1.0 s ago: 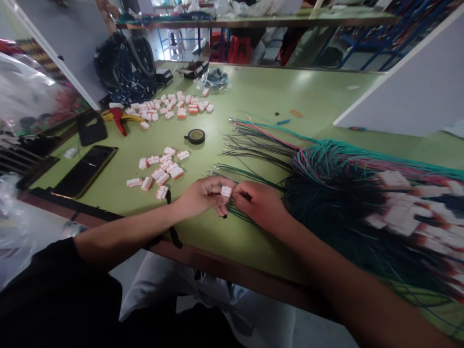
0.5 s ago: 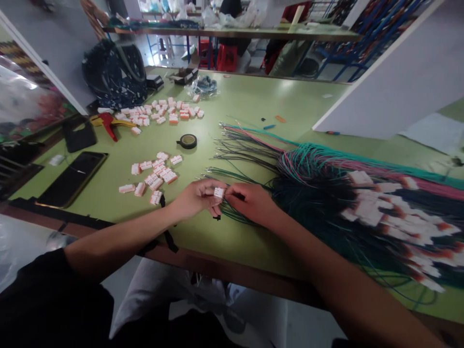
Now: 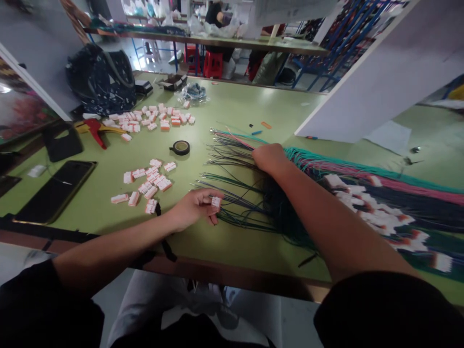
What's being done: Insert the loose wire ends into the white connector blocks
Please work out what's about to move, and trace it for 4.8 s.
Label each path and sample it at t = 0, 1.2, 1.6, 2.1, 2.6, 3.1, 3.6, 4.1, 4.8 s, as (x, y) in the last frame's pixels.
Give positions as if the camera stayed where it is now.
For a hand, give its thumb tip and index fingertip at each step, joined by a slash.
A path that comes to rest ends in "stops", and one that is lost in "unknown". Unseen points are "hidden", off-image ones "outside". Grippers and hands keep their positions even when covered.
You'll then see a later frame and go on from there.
white connector block: (216, 202) (214, 197) (218, 189) (216, 187) (218, 187) (218, 189) (220, 191) (221, 194) (218, 189)
thin dark wire: (252, 152) (229, 157) (233, 180) (232, 186) (231, 189) (229, 191) (228, 192) hidden hidden
thin dark wire: hidden hidden hidden hidden hidden hidden hidden (249, 149) (236, 160)
left hand: (223, 210)/(224, 198) (225, 207)/(221, 194) (225, 198)/(225, 184) (224, 194)/(221, 182) (226, 196)/(223, 183) (225, 197)/(223, 186) (227, 200)/(226, 188) (228, 202)/(226, 191) (225, 197)/(224, 186)
right hand: (258, 156)/(255, 159) (233, 161)/(227, 159) (234, 181)/(229, 180) (236, 188)/(234, 191) (234, 189)/(235, 194) (232, 192)/(233, 197) (227, 192)/(228, 197) (247, 155)/(243, 158) (238, 161)/(234, 159)

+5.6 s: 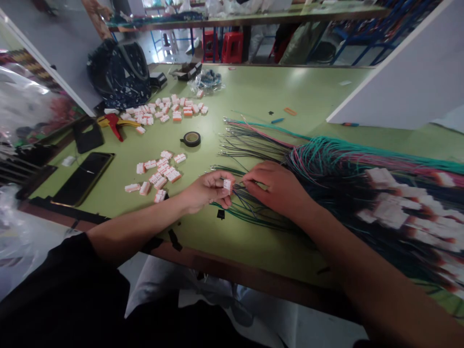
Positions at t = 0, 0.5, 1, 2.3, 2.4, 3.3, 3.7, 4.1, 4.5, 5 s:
thin pink wire: hidden hidden hidden hidden hidden hidden hidden (269, 136) (272, 135) (284, 126)
left hand: (235, 193)/(232, 181) (235, 192)/(232, 182) (234, 193)/(235, 181) (238, 197)/(240, 185) (239, 198)/(240, 187) (239, 193)/(235, 182) stops
right hand: (245, 180)/(242, 185) (248, 181)/(249, 189) (246, 182)/(247, 191) (246, 171)/(244, 176) (271, 133)/(266, 137) (255, 141)/(248, 138) (245, 154)/(243, 156) (273, 140)/(270, 140) (276, 137)/(272, 135) (284, 125)/(281, 126)

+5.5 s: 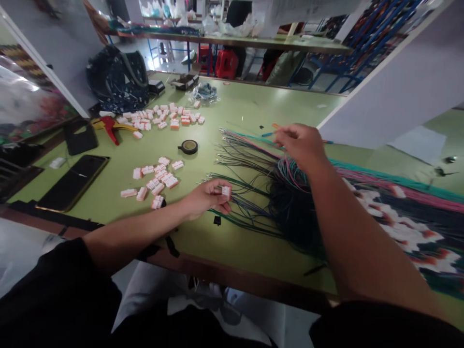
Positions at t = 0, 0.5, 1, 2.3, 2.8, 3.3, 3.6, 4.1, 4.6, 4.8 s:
thin pink wire: (259, 158) (238, 184) (237, 188) hidden hidden hidden hidden hidden hidden hidden
thin teal wire: hidden hidden hidden hidden (289, 131) (243, 176) (240, 183) (239, 185) (236, 187) (234, 188)

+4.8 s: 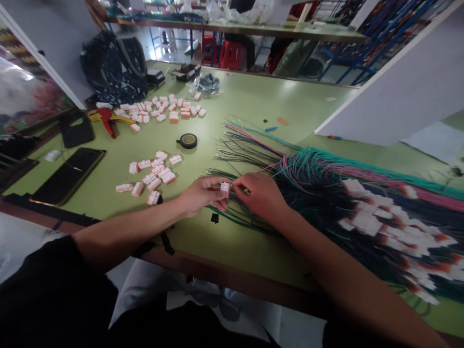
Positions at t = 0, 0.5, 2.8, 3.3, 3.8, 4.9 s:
white connector block: (225, 188) (225, 188) (270, 146) (272, 145) (275, 145) (292, 144)
black tape roll: (188, 140) (188, 140) (188, 140) (186, 129) (276, 165) (276, 154)
left hand: (229, 195)/(233, 184) (229, 195)/(233, 184) (267, 168)/(271, 169) unknown
right hand: (235, 184)/(232, 188) (234, 184)/(231, 189) (263, 127)/(269, 121) (194, 137)/(190, 137) (284, 171)/(283, 176) (279, 166)/(267, 165)

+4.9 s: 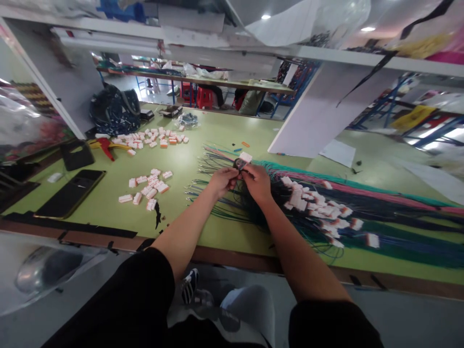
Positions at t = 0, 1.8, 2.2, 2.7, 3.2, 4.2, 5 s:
white connector block: (246, 157) (259, 160) (259, 163) (263, 156) (248, 158) (222, 154) (292, 171)
black tape roll: (239, 164) (254, 176) (246, 171) (250, 177) (244, 174) (237, 182) (315, 170)
right hand: (242, 172)/(235, 173) (248, 166)/(251, 168) (251, 168)/(250, 170) (250, 167)/(255, 173) (239, 168)/(243, 171) (239, 195)/(236, 198) (306, 157)/(289, 155)

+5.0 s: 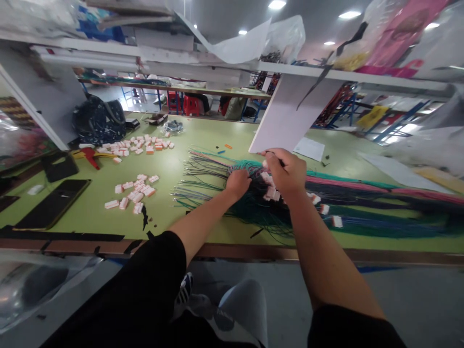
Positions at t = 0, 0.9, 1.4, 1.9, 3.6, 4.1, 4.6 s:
black tape roll: (279, 162) (192, 165) (160, 165) stops
white connector block: hidden hidden hidden hidden (130, 196) (142, 197) (172, 189)
thin dark green wire: hidden hidden hidden hidden hidden (184, 196) (203, 197)
right hand: (269, 151)/(258, 152) (184, 164)/(178, 156) (163, 159)/(158, 149) (225, 161)/(221, 160) (218, 205)/(220, 208) (186, 197)/(185, 201) (202, 193)/(203, 198)

